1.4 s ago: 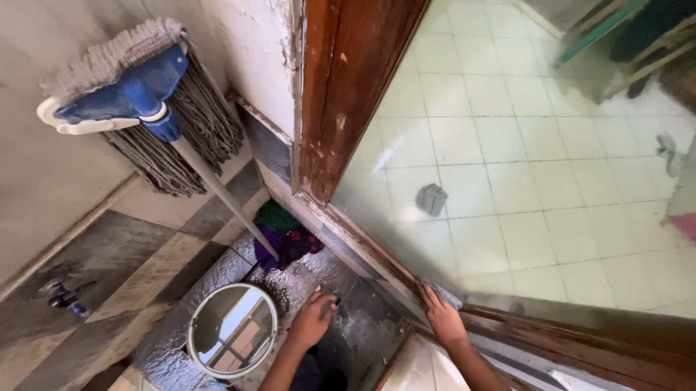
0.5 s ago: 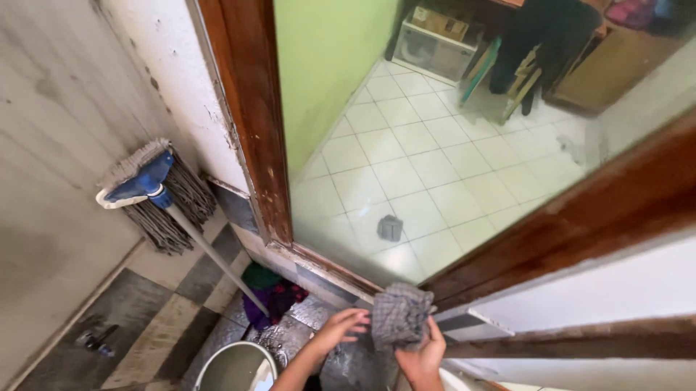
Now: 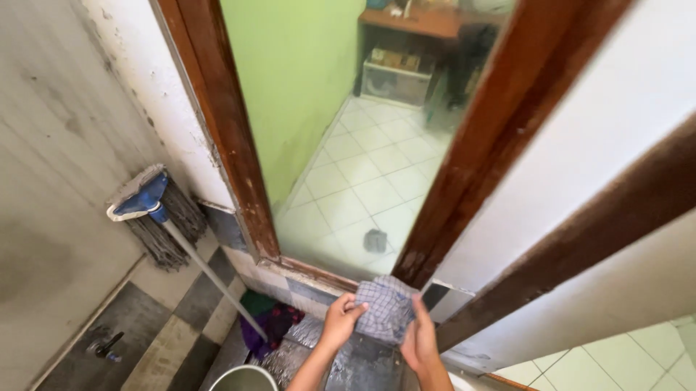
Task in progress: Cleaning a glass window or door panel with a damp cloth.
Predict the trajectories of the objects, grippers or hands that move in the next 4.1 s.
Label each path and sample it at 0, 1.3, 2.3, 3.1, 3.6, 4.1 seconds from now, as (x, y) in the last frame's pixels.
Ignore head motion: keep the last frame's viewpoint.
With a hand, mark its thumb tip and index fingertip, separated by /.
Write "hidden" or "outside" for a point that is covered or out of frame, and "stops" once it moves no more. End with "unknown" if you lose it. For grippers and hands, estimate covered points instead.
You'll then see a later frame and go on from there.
grey checkered cloth: (385, 308) (424, 257) (414, 146) (332, 156) (382, 170) (312, 195)
left hand: (366, 305)/(365, 302) (359, 255)/(357, 252) (343, 233)/(342, 226) (323, 236)/(322, 229) (306, 244)/(305, 238) (309, 234)/(313, 224)
right hand: (415, 296)/(394, 291) (433, 260)/(440, 250) (396, 166)/(416, 132) (329, 176)/(326, 140) (376, 181)/(385, 157) (312, 211)/(305, 190)

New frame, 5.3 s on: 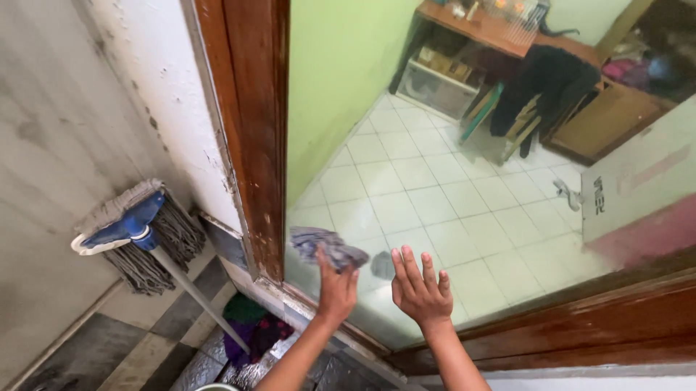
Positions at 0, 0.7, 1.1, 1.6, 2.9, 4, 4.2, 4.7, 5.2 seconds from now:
grey checkered cloth: (327, 248) (307, 256) (323, 279) (394, 343) (417, 338) (396, 360) (373, 340) (389, 342) (319, 303)
left hand: (352, 268)/(350, 249) (327, 261)/(298, 249) (338, 279)/(316, 279) (392, 340)/(382, 334) (340, 339)/(345, 342) (327, 361)/(326, 363) (320, 360)/(318, 361) (312, 356)/(311, 353) (307, 344)/(306, 341)
right hand: (403, 271)/(396, 248) (408, 272)/(399, 252) (392, 361)/(387, 336) (404, 358)/(396, 356) (429, 353)/(430, 351) (402, 360)/(413, 358) (369, 349)/(381, 336) (388, 361)/(382, 343) (318, 317)/(309, 302)

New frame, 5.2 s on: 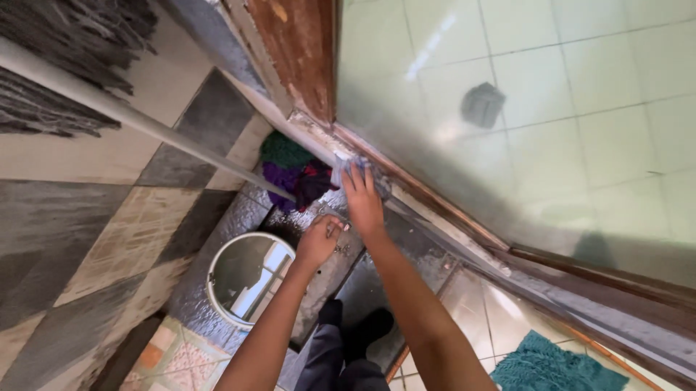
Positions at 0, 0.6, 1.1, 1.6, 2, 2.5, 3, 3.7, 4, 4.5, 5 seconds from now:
grey checkered cloth: (359, 175) (388, 204) (310, 191) (409, 329) (433, 368) outside outside (436, 309) stops
left hand: (338, 227)/(336, 222) (296, 230)/(296, 227) (301, 256)/(302, 253) (383, 319)/(380, 296) (422, 369)/(419, 352) outside outside/(467, 390) outside outside outside outside
right hand: (356, 194)/(344, 171) (382, 217)/(377, 197) (319, 204)/(311, 188) (419, 332)/(427, 319) (445, 378)/(450, 361) outside outside outside outside outside outside

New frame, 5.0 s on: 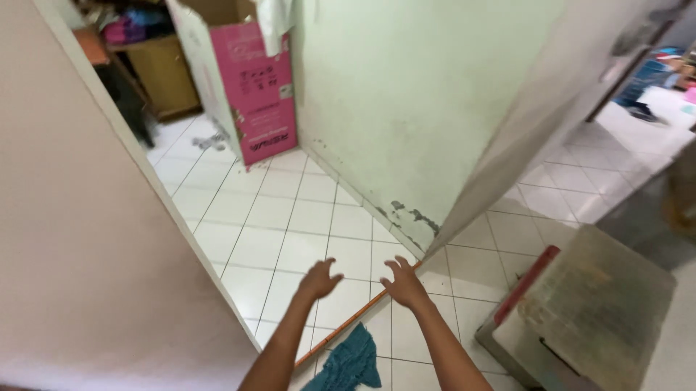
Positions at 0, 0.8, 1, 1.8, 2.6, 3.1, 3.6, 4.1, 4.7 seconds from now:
grey checkered cloth: (127, 349) (127, 349) (127, 349) (127, 349) (127, 349) (127, 349) (127, 349) (119, 311) (130, 260)
left hand: (343, 275)/(334, 259) (314, 195)/(302, 190) (306, 193)/(292, 192) (232, 207)/(217, 218) (172, 235)/(165, 249) (160, 278)/(156, 291) (170, 312)/(163, 322) (147, 314)/(141, 325) (137, 275)/(134, 293)
right hand: (381, 280)/(386, 263) (337, 178)/(338, 170) (325, 164)/(325, 157) (247, 148)/(236, 146) (158, 180)/(147, 182) (150, 253)/(140, 258) (153, 298)/(144, 308) (127, 298)/(121, 305) (116, 244)/(114, 255)

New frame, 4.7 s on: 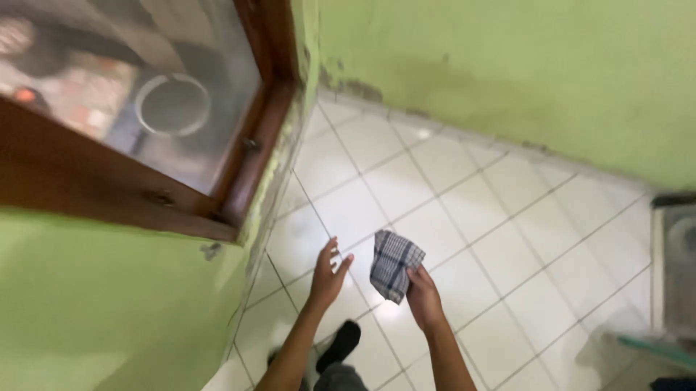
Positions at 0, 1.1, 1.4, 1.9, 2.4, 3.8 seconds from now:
grey checkered cloth: (395, 264) (137, 350) (39, 390) outside outside outside
left hand: (351, 259)/(334, 241) outside outside outside outside outside
right hand: (409, 268)/(403, 253) outside outside outside outside outside

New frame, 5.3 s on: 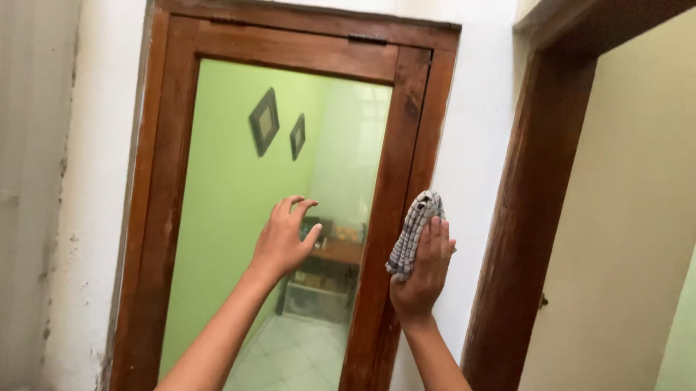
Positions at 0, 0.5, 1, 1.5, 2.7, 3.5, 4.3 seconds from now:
grey checkered cloth: (415, 234) (405, 125) (381, 103) (391, 105) (378, 105) (330, 93) (380, 100)
left hand: (317, 228)/(313, 203) (318, 154)/(309, 128) (318, 124)/(310, 90) (311, 127)/(307, 94) (306, 126)/(302, 97) (305, 125)/(289, 91) (307, 126)/(292, 95)
right hand: (397, 254)/(428, 225) (404, 146)/(398, 113) (377, 122)/(362, 95) (391, 127)/(373, 101) (379, 121)/(378, 95) (332, 107)/(319, 87) (378, 113)/(370, 100)

